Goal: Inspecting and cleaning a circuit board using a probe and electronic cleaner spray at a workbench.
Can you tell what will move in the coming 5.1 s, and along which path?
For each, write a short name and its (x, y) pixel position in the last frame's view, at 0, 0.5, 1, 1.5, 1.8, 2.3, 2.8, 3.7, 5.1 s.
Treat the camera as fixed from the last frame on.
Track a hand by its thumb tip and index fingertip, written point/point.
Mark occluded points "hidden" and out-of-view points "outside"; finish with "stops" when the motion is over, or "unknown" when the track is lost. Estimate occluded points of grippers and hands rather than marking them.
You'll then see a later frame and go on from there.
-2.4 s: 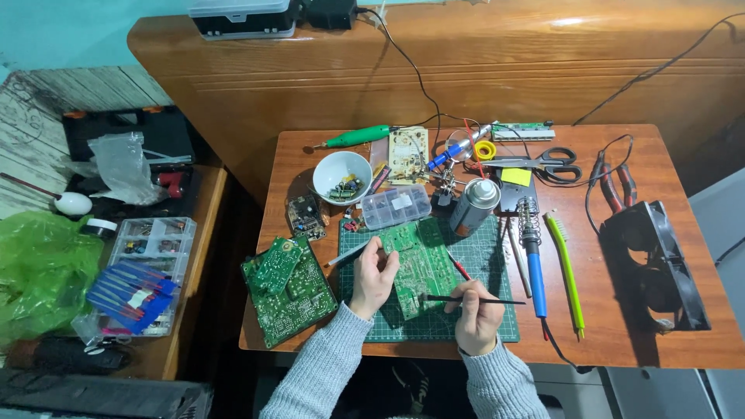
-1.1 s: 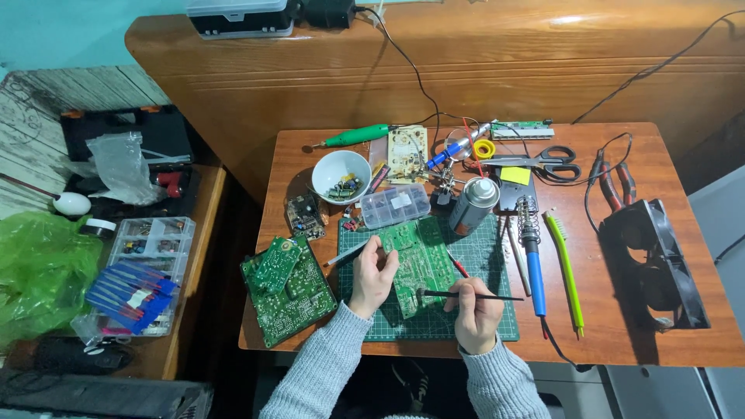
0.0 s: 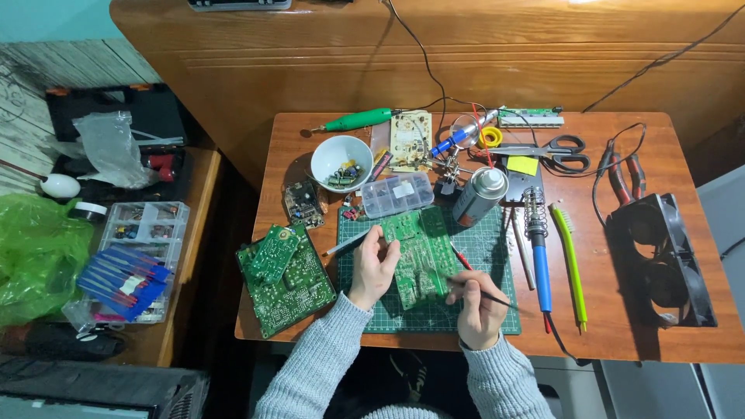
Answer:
thin black brush: (482, 294) (471, 292) (472, 294) (468, 303) (469, 300) (461, 302) (467, 297) (467, 301) (472, 296)
right hand: (473, 281)/(455, 277) (463, 282)/(446, 278) (467, 286)/(448, 283) (462, 294)/(443, 289) (459, 289)/(442, 282) (453, 294)/(434, 284) (460, 287)/(440, 284) (460, 293)/(441, 290) (465, 286)/(447, 288)

